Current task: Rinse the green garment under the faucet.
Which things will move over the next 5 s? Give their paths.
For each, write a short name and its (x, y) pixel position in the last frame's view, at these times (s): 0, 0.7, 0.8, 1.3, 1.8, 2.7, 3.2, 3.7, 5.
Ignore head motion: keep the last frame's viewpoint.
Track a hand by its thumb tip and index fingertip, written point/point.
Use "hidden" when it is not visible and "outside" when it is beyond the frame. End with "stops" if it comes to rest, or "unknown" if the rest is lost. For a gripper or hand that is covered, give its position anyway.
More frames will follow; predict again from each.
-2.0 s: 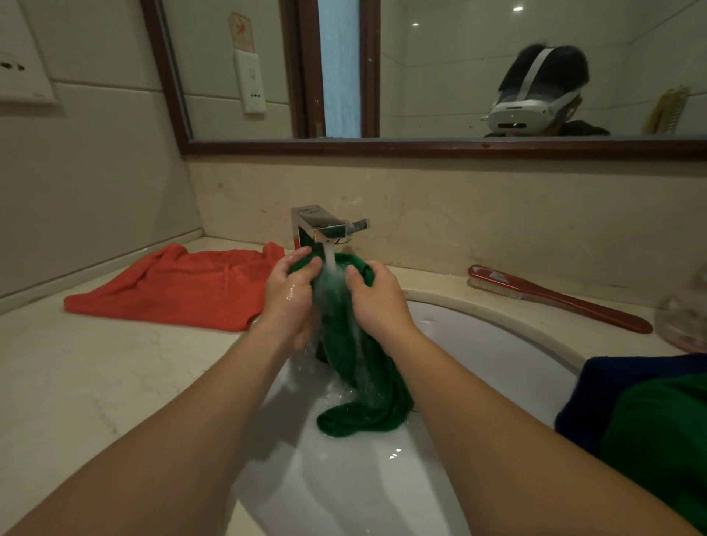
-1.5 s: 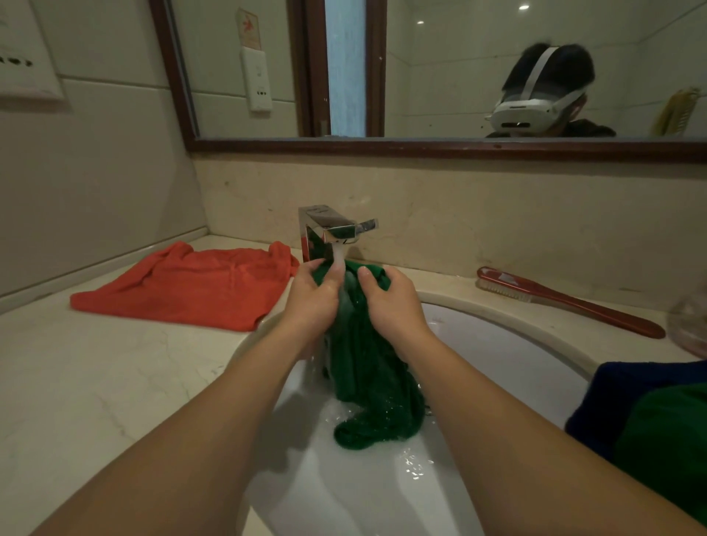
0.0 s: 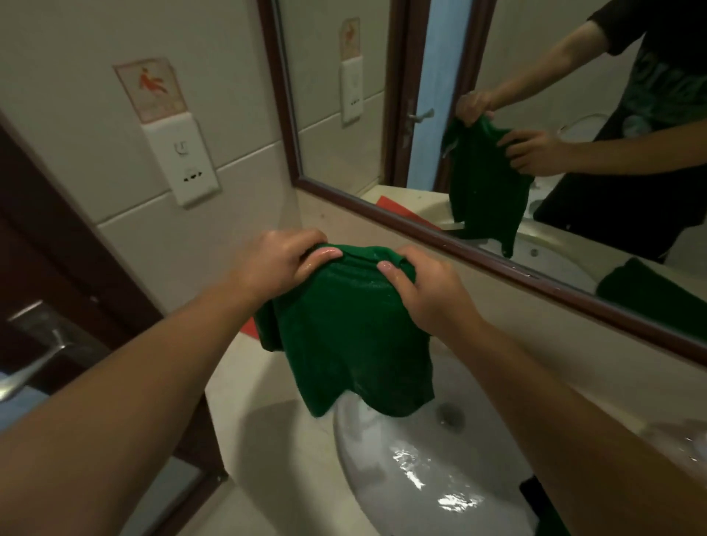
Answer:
green garment: (351, 329) (324, 332) (328, 330) (304, 319) stops
green garment: (549, 522) (549, 522) (549, 522) (549, 522) outside outside (459, 486) (403, 417) (394, 410)
left hand: (337, 247)/(322, 247) (328, 278)/(327, 265) (335, 276)/(337, 262) (499, 354)/(502, 337) outside outside (486, 424)/(466, 402) (412, 371)/(402, 370) (404, 353)/(404, 371)
right hand: (383, 263)/(387, 267) (348, 276)/(356, 269) (352, 279)/(359, 271) (537, 383)/(543, 370) outside outside (509, 434)/(533, 446) (420, 366)/(423, 375) (411, 367)/(414, 360)

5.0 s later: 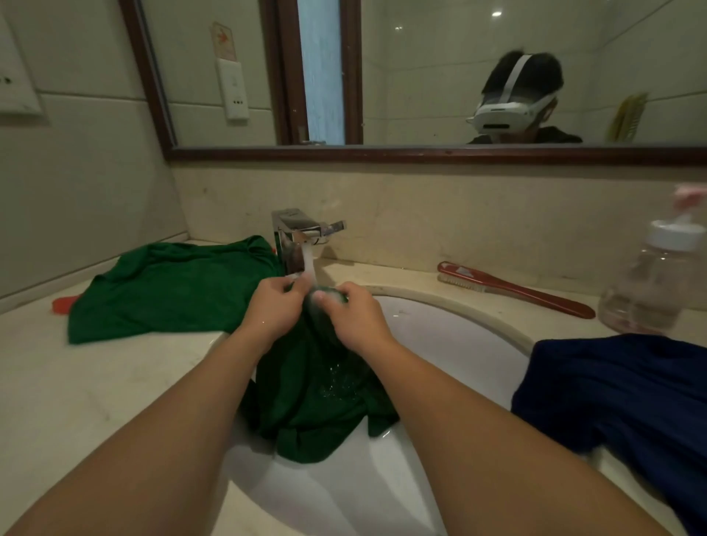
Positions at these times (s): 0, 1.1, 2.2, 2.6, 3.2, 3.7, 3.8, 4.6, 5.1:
green garment: (315, 387) (313, 385) (311, 367) (299, 361) (319, 368) (322, 377) (323, 377) (333, 351) (343, 360)
left hand: (306, 274)/(311, 299) (308, 276)/(315, 279) (303, 258)/(301, 273) (268, 239)/(269, 246) (307, 259)/(305, 256) (300, 261)/(302, 262) (307, 261)/(309, 265) (292, 255)/(292, 264) (320, 259)/(322, 266)
right hand: (318, 289)/(324, 290) (327, 284)/(315, 288) (335, 259)/(326, 271) (306, 272)/(307, 282) (321, 262)/(314, 281) (314, 269)/(306, 284) (308, 279)/(304, 294) (332, 264)/(333, 263) (320, 262)/(326, 261)

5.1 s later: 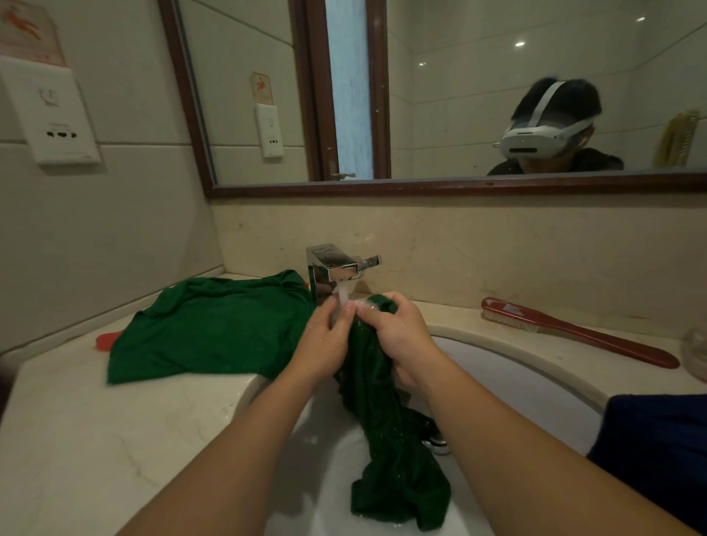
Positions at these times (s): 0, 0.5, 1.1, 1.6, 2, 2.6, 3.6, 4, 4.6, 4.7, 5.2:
green garment: (384, 414) (378, 416) (368, 407) (347, 378) (348, 383) (363, 385) (361, 391) (352, 393) (350, 388) (350, 387) (341, 367)
left hand: (355, 298)/(356, 304) (324, 291)/(330, 292) (342, 290)/(335, 305) (305, 275)/(311, 288) (301, 278)/(299, 296) (310, 278)/(333, 298) (355, 302)/(360, 310) (328, 294)/(330, 290) (362, 314)/(358, 300) (361, 309)/(359, 301) (311, 295)/(317, 282)
right hand: (356, 301)/(361, 300) (352, 297)/(351, 295) (355, 296)/(342, 301) (341, 304)/(340, 314) (352, 313)/(348, 316) (339, 336)/(350, 340) (354, 296)/(368, 300) (319, 317)/(328, 306) (357, 301)/(356, 299) (358, 295)/(364, 291) (344, 304)/(359, 286)

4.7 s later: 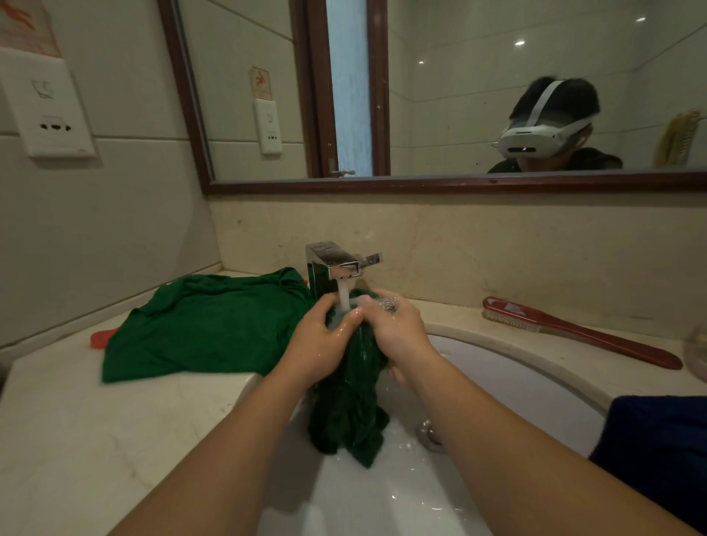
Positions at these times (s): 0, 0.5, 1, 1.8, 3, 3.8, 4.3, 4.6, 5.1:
green garment: (350, 387) (341, 366) (363, 385) (379, 385) (373, 355) (353, 394) (362, 396) stops
left hand: (362, 308)/(360, 299) (311, 293)/(317, 280) (344, 297)/(331, 279) (329, 294)/(324, 276) (325, 294)/(326, 277) (339, 293)/(339, 296) (354, 310)/(350, 297) (342, 298)/(339, 292) (334, 292)/(330, 286)
right hand: (358, 293)/(365, 289) (345, 302)/(360, 284) (358, 300)/(360, 294) (348, 323)/(361, 304) (377, 287)/(391, 271) (359, 336)/(367, 318) (353, 322)/(380, 311) (354, 311)/(354, 318) (360, 300)/(359, 298)

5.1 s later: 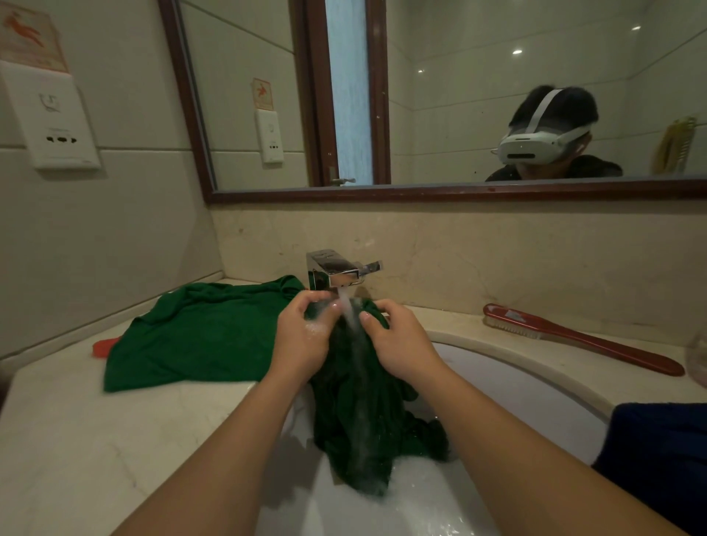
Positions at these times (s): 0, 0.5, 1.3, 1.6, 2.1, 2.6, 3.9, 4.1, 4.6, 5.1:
green garment: (362, 400) (359, 412) (365, 409) (360, 403) (362, 418) (360, 401) (365, 408) (368, 406) (368, 405) (356, 405)
left hand: (334, 300)/(331, 294) (339, 289)/(340, 297) (351, 304)/(360, 314) (342, 299)/(360, 300) (338, 311)/(347, 322) (327, 296)/(328, 293) (337, 301)/(343, 298) (349, 307)/(352, 296) (348, 310)/(358, 319) (321, 296)/(325, 288)
right hand: (361, 308)/(360, 306) (352, 295)/(339, 309) (369, 314)/(360, 307) (357, 308)/(341, 301) (351, 314)/(349, 317) (366, 312)/(358, 302) (352, 301)/(342, 305) (359, 294)/(348, 297) (359, 297)/(352, 301) (359, 301)/(358, 302)

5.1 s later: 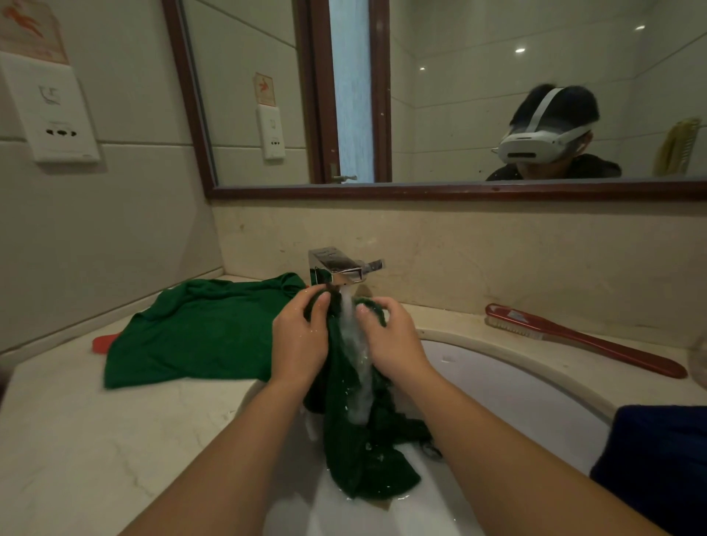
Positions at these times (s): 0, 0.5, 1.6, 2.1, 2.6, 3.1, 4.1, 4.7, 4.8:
green garment: (358, 403) (357, 410) (373, 400) (370, 378) (368, 395) (365, 393) (362, 388) (353, 384) (354, 384)
left hand: (323, 294)/(327, 286) (324, 291)/(327, 284) (328, 290)/(333, 282) (359, 303)/(368, 304) (334, 299)/(348, 305) (313, 287)/(325, 296) (318, 290)/(327, 289) (302, 289)/(312, 285) (304, 288)/(312, 285)
right hand: (362, 300)/(361, 300) (335, 318)/(339, 318) (345, 317)/(360, 314) (363, 290)/(365, 290) (360, 305)/(371, 305) (350, 322)/(367, 300) (336, 327)/(353, 311) (341, 326)/(348, 324) (345, 322)/(350, 323)

